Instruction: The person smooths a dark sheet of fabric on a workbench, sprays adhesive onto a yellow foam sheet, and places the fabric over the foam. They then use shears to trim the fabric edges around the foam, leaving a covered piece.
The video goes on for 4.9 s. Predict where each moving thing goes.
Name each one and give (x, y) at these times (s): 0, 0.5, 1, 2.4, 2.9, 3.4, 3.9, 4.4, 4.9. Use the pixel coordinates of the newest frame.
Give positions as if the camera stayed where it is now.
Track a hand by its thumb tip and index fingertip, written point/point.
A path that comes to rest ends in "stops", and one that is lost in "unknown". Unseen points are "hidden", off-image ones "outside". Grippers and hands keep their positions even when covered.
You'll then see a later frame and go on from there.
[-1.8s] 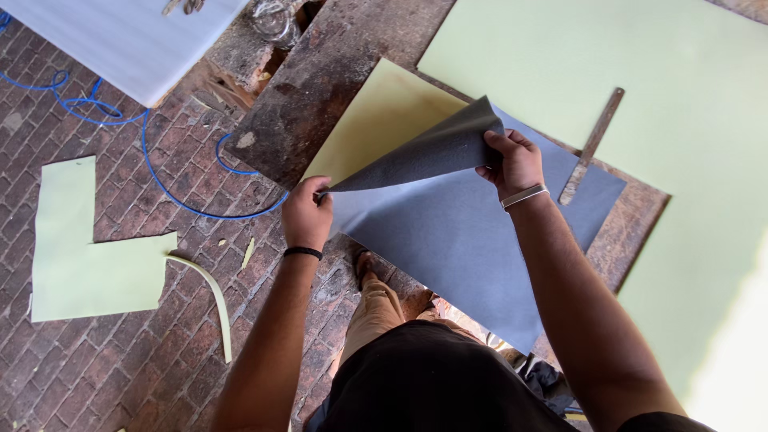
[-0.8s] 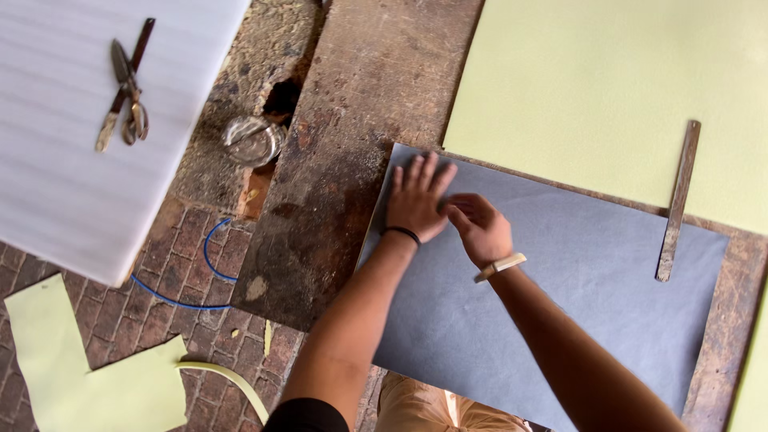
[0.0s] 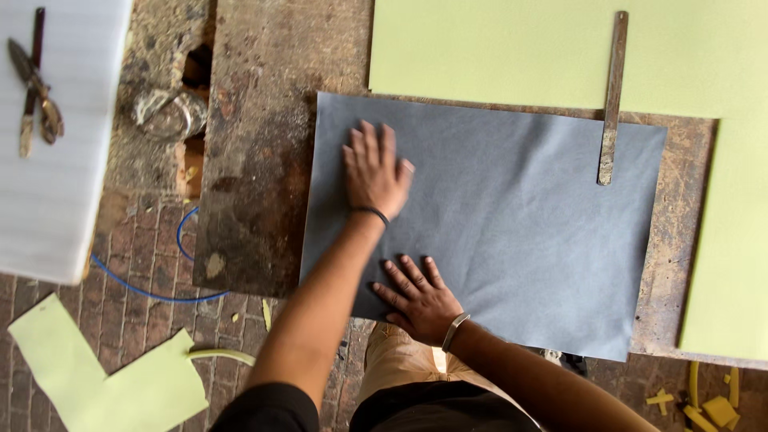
dark grey fabric sheet: (480, 222) (475, 222) (469, 226) (400, 230) (399, 223) (444, 210) (452, 211) (458, 218) (453, 210)
metal adhesive spray gun: (170, 115) (170, 115) (170, 115) (170, 115) (170, 115) (222, 117) (194, 111) (151, 106) (269, 112)
blue air hose: (156, 296) (156, 296) (156, 296) (156, 296) (156, 296) (156, 296) (156, 296) (156, 296) (181, 341)
left hand: (407, 158)/(384, 121) (350, 252)/(317, 224) (371, 133)/(344, 99) (341, 319)/(337, 314) (318, 268)/(308, 248) (254, 139)/(179, 93) (206, 136)/(161, 76) (169, 145)/(96, 61) (228, 177)/(154, 32)
right hand: (383, 315)/(369, 280) (453, 256)/(465, 215) (473, 205)/(493, 167) (563, 280)/(566, 268) (398, 264)/(402, 229) (334, 250)/(347, 218) (344, 242)/(360, 217) (332, 243)/(358, 216) (259, 182)/(294, 158)

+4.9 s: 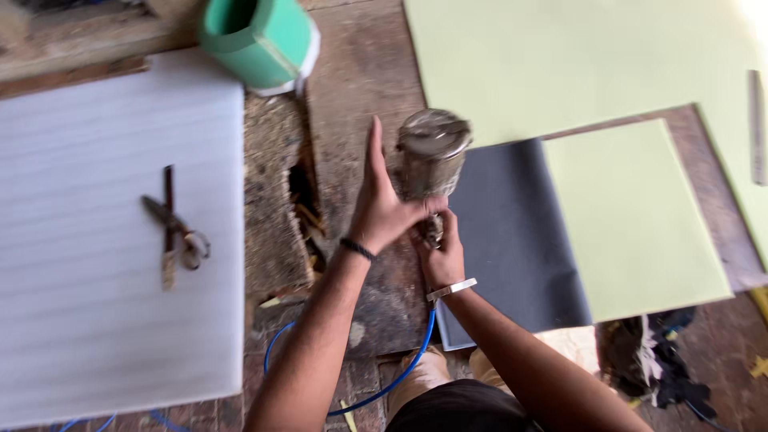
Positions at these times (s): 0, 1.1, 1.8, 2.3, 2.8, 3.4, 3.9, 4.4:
dark grey fabric sheet: (510, 240) (510, 240) (510, 240) (510, 240) (510, 240) (510, 240) (532, 232) (533, 236)
metal adhesive spray gun: (432, 168) outside (749, 259) outside outside (443, 214) (335, 195) (336, 184)
blue air hose: (390, 386) (636, 327) (629, 362) (637, 367) (622, 395) (348, 373) stops
left hand: (437, 205)/(371, 131) (652, 336)/(635, 331) (662, 363)/(644, 339) (662, 374)/(641, 351) (643, 404)/(624, 374) (451, 302)/(443, 286) (344, 260)/(337, 251) (447, 265)/(449, 254)
right hand: (412, 231)/(434, 207) outside (730, 308)/(723, 300) outside outside (487, 305)/(483, 267) (481, 314)/(508, 274) (536, 290)/(532, 278)

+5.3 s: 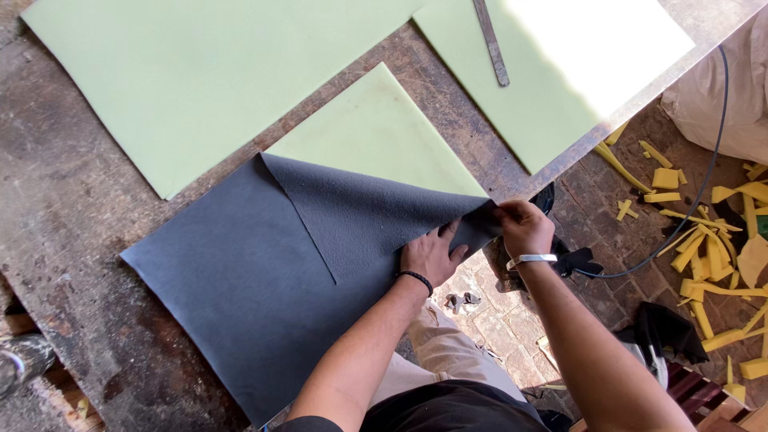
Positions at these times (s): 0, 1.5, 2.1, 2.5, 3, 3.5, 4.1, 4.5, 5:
dark grey fabric sheet: (300, 270) (330, 236) (318, 224) (346, 217) (332, 250) (308, 247) (292, 235) (324, 225) (294, 259)
left hand: (464, 249)/(453, 215) (309, 182)/(279, 159) (324, 184)/(291, 159) (312, 305)/(276, 287) (250, 272)/(220, 251) (198, 232)/(156, 215) (183, 230)/(140, 219) (281, 369)/(262, 337) (205, 391)/(207, 379)
right hand: (499, 211)/(500, 205) (340, 95)/(358, 57) (438, 209)/(466, 170) (450, 208)/(480, 162) (259, 281)/(246, 243) (304, 129)/(318, 86) (406, 214)/(438, 182) (338, 322)/(354, 281) (341, 331)/(347, 329)

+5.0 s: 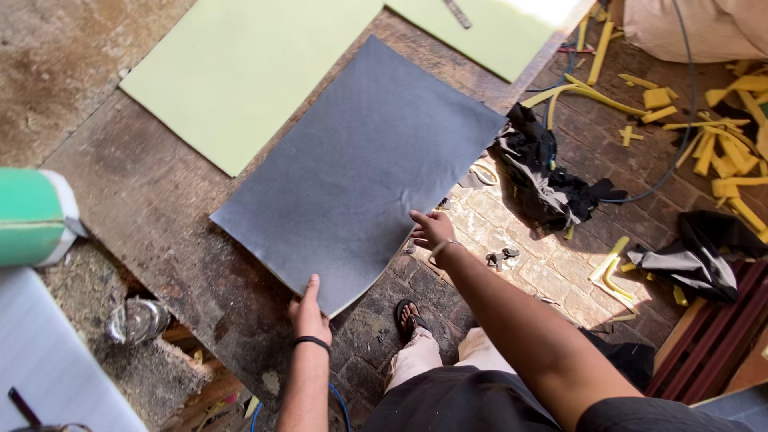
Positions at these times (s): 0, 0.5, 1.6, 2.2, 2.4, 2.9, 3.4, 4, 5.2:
dark grey fabric sheet: (358, 174) (480, 161) outside stops
long flat metal blade: (457, 13) (457, 13) (457, 13) (457, 13) (457, 13) (457, 13) (457, 13) (457, 13) outside
large L-shaped yellow foam sheet: (258, 60) (258, 60) (258, 60) (258, 60) (258, 60) (258, 60) (258, 60) (258, 60) outside
left hand: (314, 279)/(311, 284) (492, 252)/(487, 232) outside outside outside (730, 61)/(724, 65) (573, 109)/(567, 107) (442, 17)/(431, 25) outside
right hand: (410, 212)/(414, 221) (620, 185)/(615, 175) outside outside outside outside (627, 26)/(615, 34) outside outside

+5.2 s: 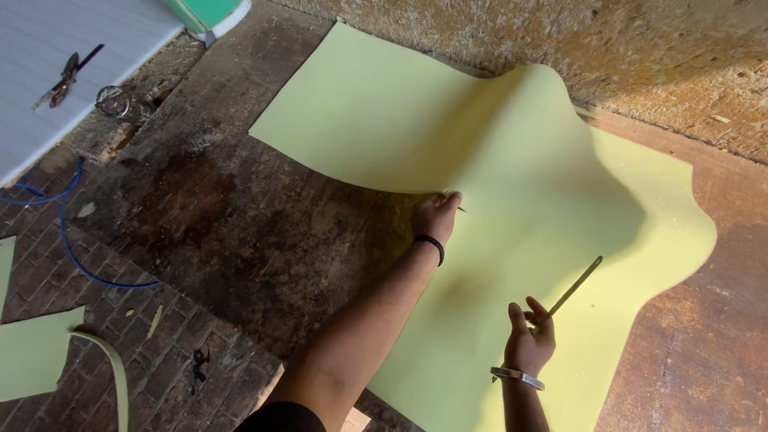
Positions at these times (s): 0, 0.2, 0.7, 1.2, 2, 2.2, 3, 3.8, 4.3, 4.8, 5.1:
long flat metal blade: (566, 295) (455, 280) outside outside outside outside outside stops
large L-shaped yellow foam sheet: (516, 180) (429, 195) (64, 253) outside outside outside outside stops
left hand: (456, 196)/(450, 211) (351, 214)/(358, 217) (95, 376)/(116, 375) outside outside outside (41, 97)/(40, 80) (11, 250)/(24, 255) outside outside outside
right hand: (517, 311)/(528, 304) (434, 270)/(453, 259) (63, 355)/(69, 324) outside outside outside (76, 131)/(94, 131) outside outside outside outside

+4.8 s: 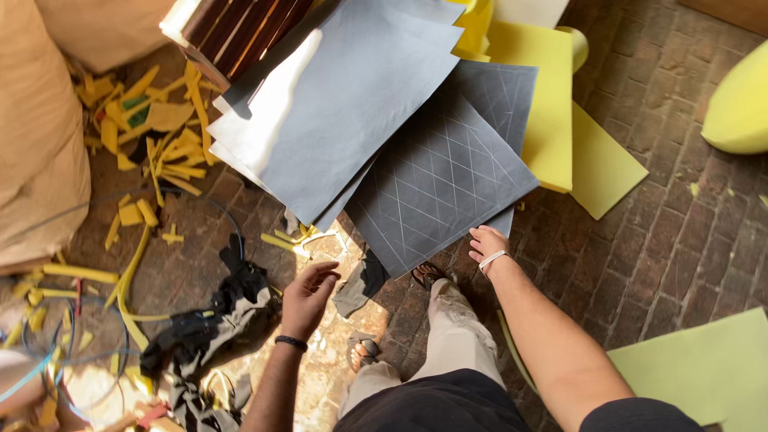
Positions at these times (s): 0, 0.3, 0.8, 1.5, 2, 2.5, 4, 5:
foam-backed panel with diamond markings: (438, 186) (439, 187) (442, 155) outside outside outside stops
left hand: (332, 276)/(334, 264) (336, 272)/(337, 260) (377, 285)/(340, 244) outside outside outside outside outside
right hand: (472, 229)/(477, 225) (464, 229)/(474, 240) (462, 179)/(460, 177) outside outside outside outside outside

